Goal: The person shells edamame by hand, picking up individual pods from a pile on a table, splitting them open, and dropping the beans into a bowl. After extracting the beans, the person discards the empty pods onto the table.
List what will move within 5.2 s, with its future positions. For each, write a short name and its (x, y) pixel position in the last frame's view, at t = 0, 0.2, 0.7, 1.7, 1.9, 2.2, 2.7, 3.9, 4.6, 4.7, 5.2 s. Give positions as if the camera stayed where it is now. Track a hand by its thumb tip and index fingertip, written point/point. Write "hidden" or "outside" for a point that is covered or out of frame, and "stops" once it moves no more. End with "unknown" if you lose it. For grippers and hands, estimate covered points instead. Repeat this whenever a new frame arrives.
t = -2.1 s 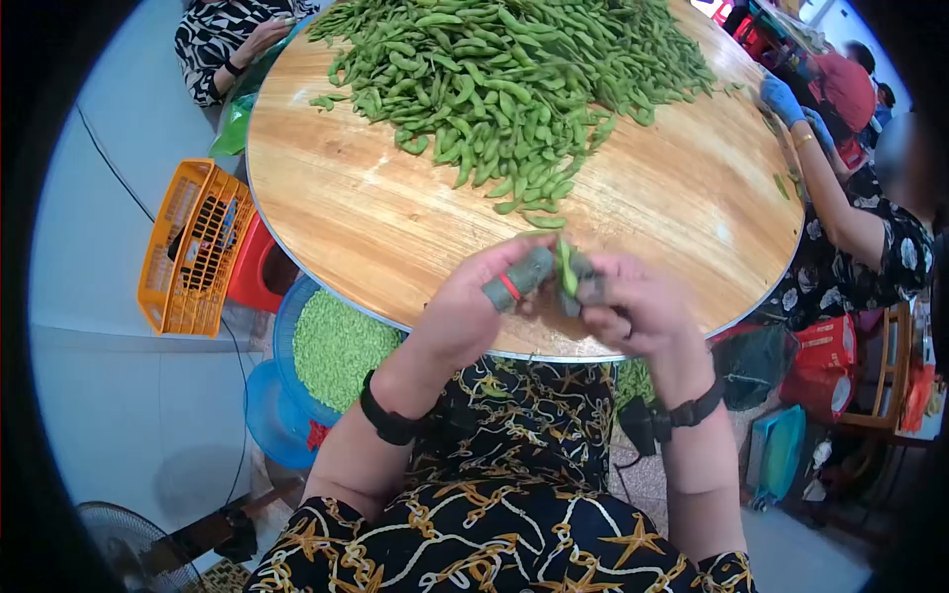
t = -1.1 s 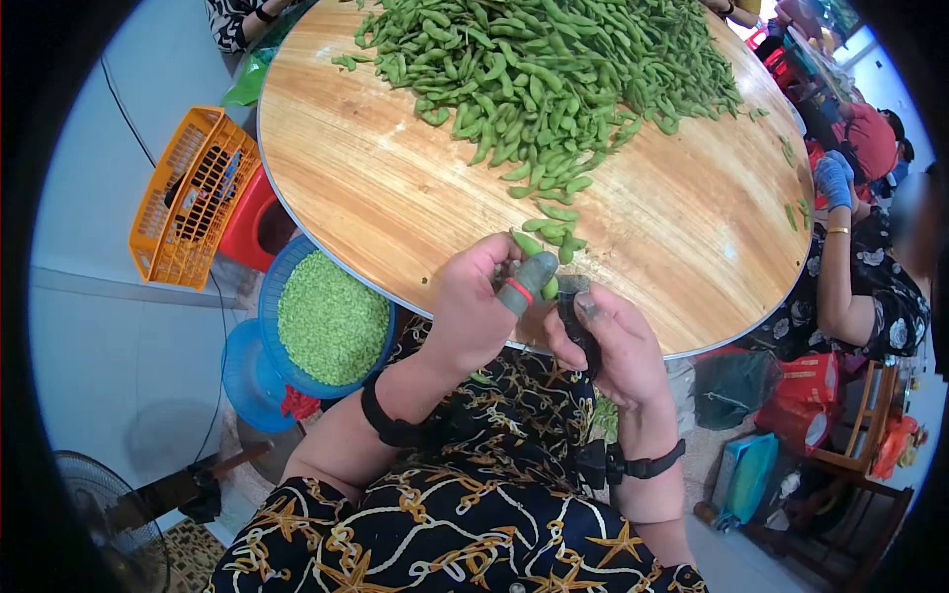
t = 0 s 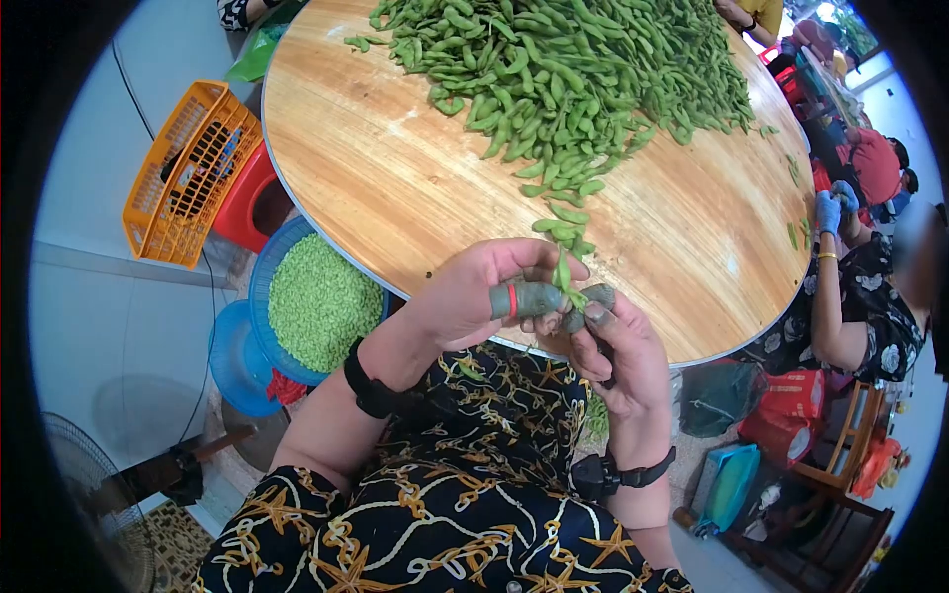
green edamame pod: (566, 282) (576, 283) (576, 353) hidden hidden hidden hidden hidden hidden hidden hidden
green edamame pod: (580, 246) (580, 246) (580, 246) (581, 249) (585, 311) (553, 296) hidden (535, 314) hidden hidden hidden
green edamame pod: hidden hidden hidden (566, 245) (566, 245) (566, 245) (566, 245) (571, 247) (561, 292) (568, 303) (551, 289)
left hand: (557, 303)/(579, 276) (551, 275)/(580, 268) (568, 342)/(608, 289) (542, 287)/(548, 252) (569, 301)/(589, 280) (547, 282)/(549, 281) (552, 300)/(555, 301) (537, 315)/(550, 307) (554, 303)/(559, 289) (552, 308)/(564, 300) (561, 315)/(554, 291)
right hand: (591, 307)/(571, 306) (605, 309)/(581, 307) (594, 308)/(577, 312) (585, 260)/(596, 254) (595, 296)/(576, 303) (583, 315)/(552, 328) (566, 316)/(549, 331) (585, 268)/(593, 257) (581, 315)/(560, 322) (581, 321)/(562, 328) (568, 312)/(554, 317)

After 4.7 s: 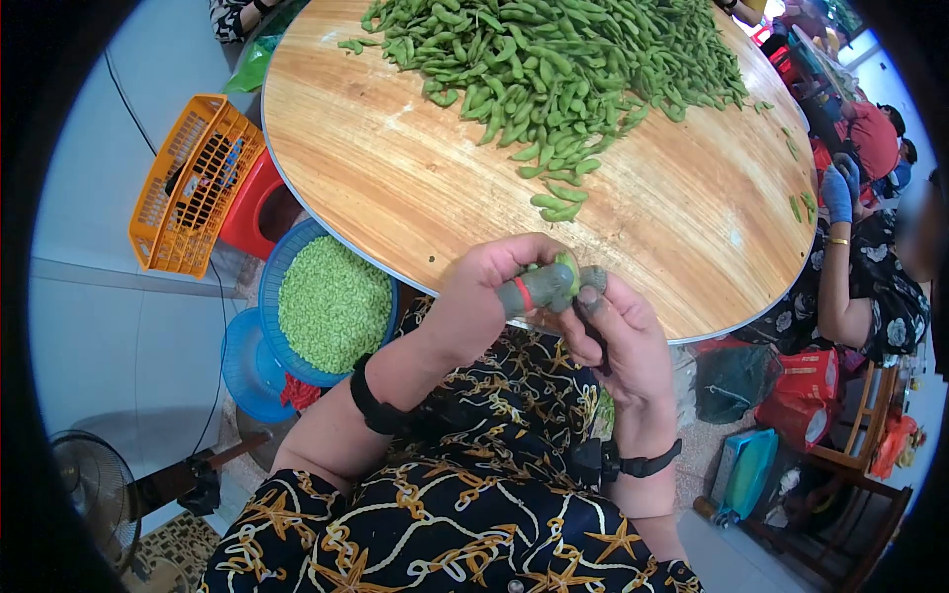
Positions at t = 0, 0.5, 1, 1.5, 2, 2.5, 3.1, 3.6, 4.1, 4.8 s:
green edamame pod: (569, 270) (553, 260) (546, 247) (545, 270) (555, 317) hidden hidden hidden hidden hidden
green edamame pod: hidden hidden hidden hidden hidden (568, 273) (550, 269) (539, 293) (539, 246) (506, 209)
left hand: (556, 278)/(567, 270) (566, 286)/(557, 264) (553, 279)/(546, 218) (542, 306)/(558, 243) (552, 319)/(568, 257) (550, 289)/(557, 267) (540, 279)/(537, 263) (519, 304)/(532, 284) (538, 257)/(535, 243) (505, 217)/(516, 204)
right hand: (586, 290)/(567, 298) (573, 284)/(559, 290) (566, 257)/(567, 251) (553, 296)/(563, 291) (559, 266)/(552, 260) (592, 263)/(576, 264) (566, 299)/(550, 317) (558, 306)/(539, 317) (552, 267)/(552, 270) (526, 242)/(541, 234)

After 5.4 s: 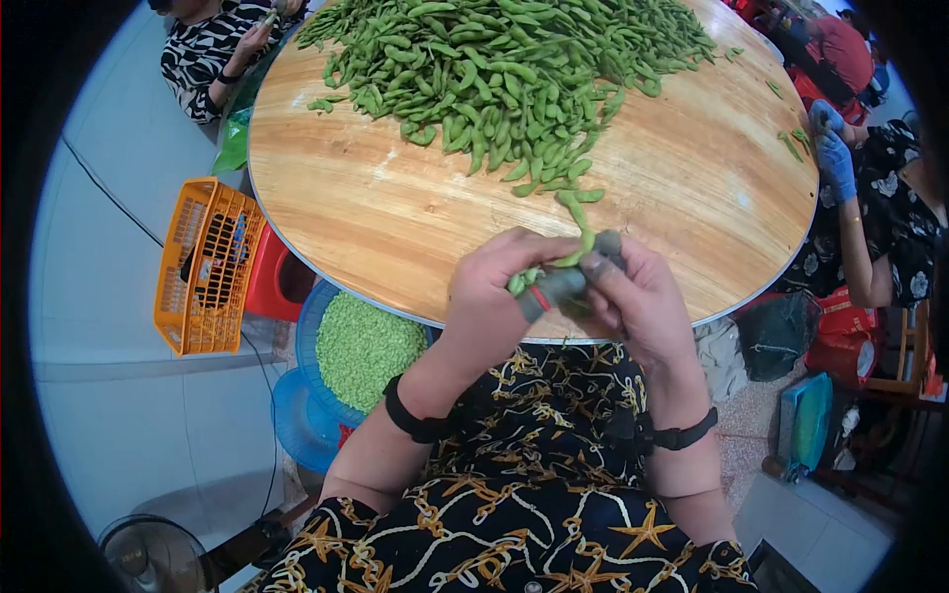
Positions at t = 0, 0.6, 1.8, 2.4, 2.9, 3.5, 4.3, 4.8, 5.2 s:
green edamame pod: (580, 245) (553, 271) (554, 261) (572, 272) (588, 283) (569, 301) hidden hidden hidden
green edamame pod: (587, 196) (587, 196) (587, 196) (587, 196) (587, 196) (586, 200) (553, 279) (555, 285) (552, 302)
left hand: (569, 277)/(571, 240) (546, 250)/(548, 257) (554, 270)/(552, 250) (540, 283)/(556, 226) (576, 293)/(578, 270) (542, 245)/(547, 221) (540, 280)/(547, 284) (554, 304)/(563, 277) (552, 312)/(567, 255)
right hand: (588, 255)/(583, 273) (581, 275)/(561, 301) (578, 251)/(583, 255) (561, 260)/(573, 258) (606, 250)/(593, 250) (607, 210)/(617, 208) (578, 286)/(566, 313) (583, 295)/(568, 308) (577, 277)/(571, 279)

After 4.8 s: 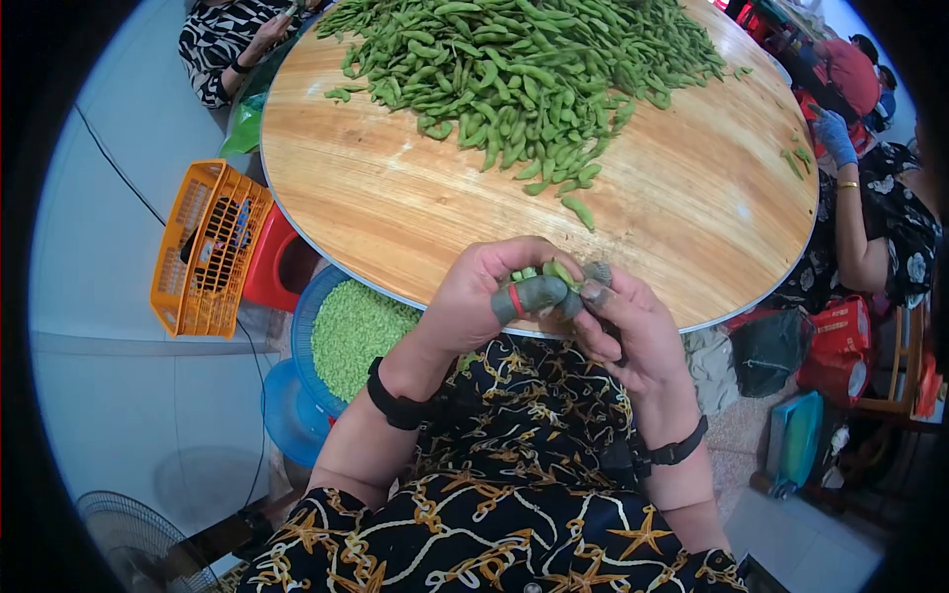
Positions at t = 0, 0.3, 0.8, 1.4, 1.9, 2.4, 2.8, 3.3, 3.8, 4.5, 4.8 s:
green edamame pod: (565, 276) (559, 294) (520, 385) hidden hidden hidden hidden hidden hidden hidden hidden
green edamame pod: (580, 212) (580, 212) (580, 212) (580, 212) (563, 225) (550, 237) (549, 287) (531, 235) hidden hidden hidden
empty edamame pod: hidden hidden (549, 322) (549, 322) (549, 322) (549, 322) (549, 322) (549, 322) (549, 322) (546, 421) hidden
green edamame pod: hidden hidden hidden hidden hidden hidden hidden hidden (561, 195) (546, 202) (544, 218)
left hand: (564, 292)/(573, 268) (559, 304)/(577, 249) (299, 274)/(294, 256) (502, 266)/(509, 232) (553, 246)/(556, 229) (545, 255)/(543, 251) (545, 266)/(545, 268) (506, 247)/(524, 229) (523, 276)/(541, 264) (493, 255)/(492, 228) (514, 235)/(511, 218)
right hand: (591, 287)/(576, 299) (585, 271)/(578, 274) (564, 375)/(548, 363) (595, 237)/(609, 223) (577, 231)/(581, 231) (571, 268)/(561, 294) (553, 275)/(542, 292) (538, 217)/(547, 240) (579, 211)/(596, 216) (551, 350)/(546, 341) (556, 223)/(573, 215)

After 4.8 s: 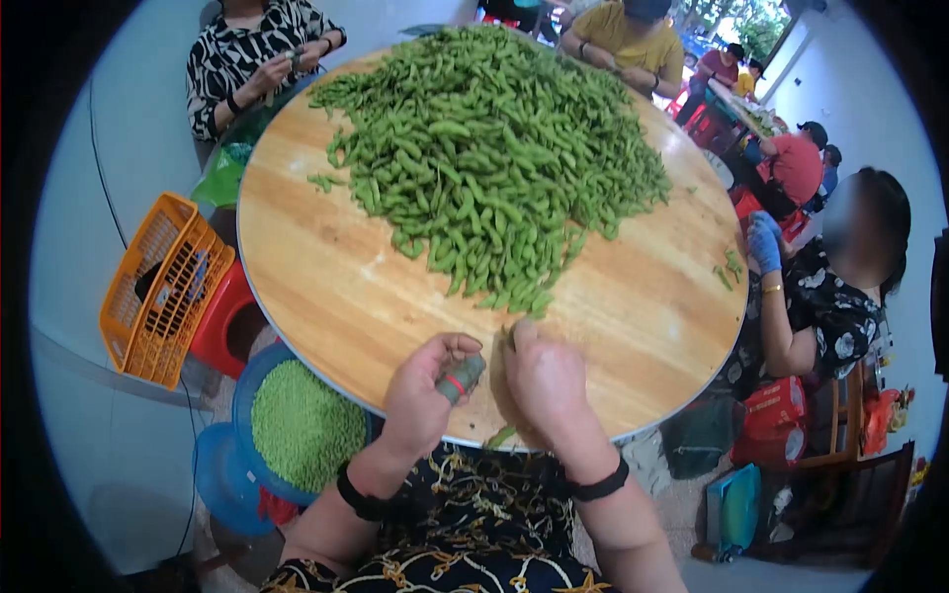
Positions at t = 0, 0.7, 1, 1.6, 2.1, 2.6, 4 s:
green edamame pod: (505, 356) (500, 390) (500, 389) (500, 387) hidden hidden hidden
green edamame pod: hidden hidden hidden (524, 325) (534, 305) (508, 397) (495, 381)
left hand: (476, 366)/(474, 349) (491, 380)/(492, 374) (502, 387)/(502, 377) (506, 393)/(505, 381) (509, 411)/(525, 403) (495, 382)/(507, 370) (477, 386)/(488, 374)
right hand: (508, 350)/(524, 345) (524, 393)/(506, 416) (521, 395)/(513, 418) (519, 394)/(504, 400) (547, 325)/(552, 315) (525, 399)/(518, 413) (510, 393)/(507, 406)

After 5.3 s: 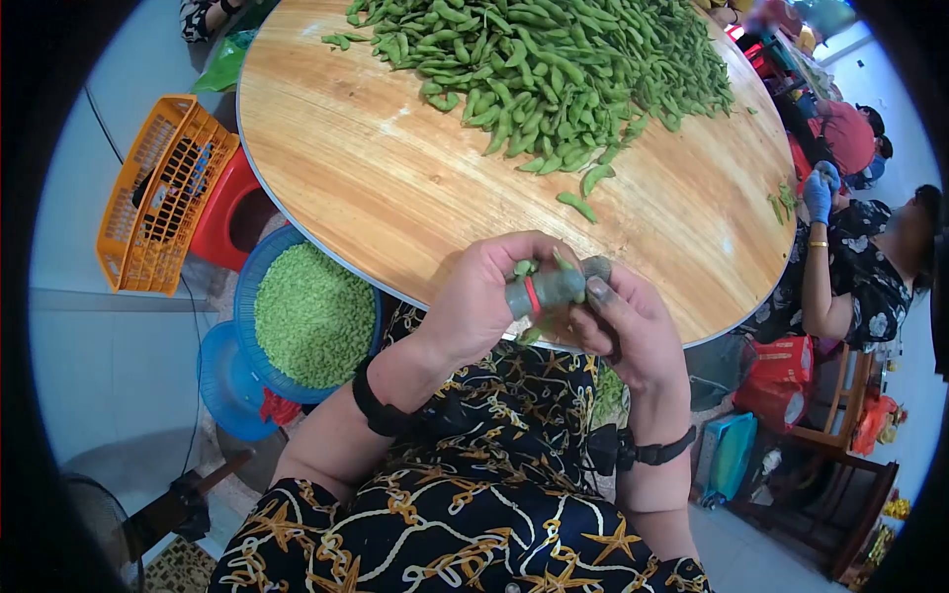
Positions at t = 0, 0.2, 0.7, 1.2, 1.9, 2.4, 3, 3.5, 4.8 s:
green edamame pod: (571, 277) (562, 270) (569, 308) (573, 282) (578, 298) (553, 423) hidden hidden hidden
green edamame pod: (577, 205) (577, 205) (577, 205) (577, 205) (577, 205) (577, 205) (569, 243) (561, 276) (562, 244)
left hand: (570, 302)/(577, 272) (558, 266)/(562, 260) (575, 318)/(574, 303) (568, 303)/(570, 282) (580, 320)/(573, 287) (543, 255)/(554, 238) (566, 287)/(575, 258) (551, 282)/(546, 261) (558, 262)/(559, 222)
right hand: (592, 279)/(572, 296) (597, 293)/(573, 319) (588, 318)/(569, 336) (587, 297)/(578, 313) (586, 271)/(577, 262) (567, 295)/(564, 270) (613, 256)/(596, 251) (597, 296)/(570, 311) (582, 233)/(578, 238)

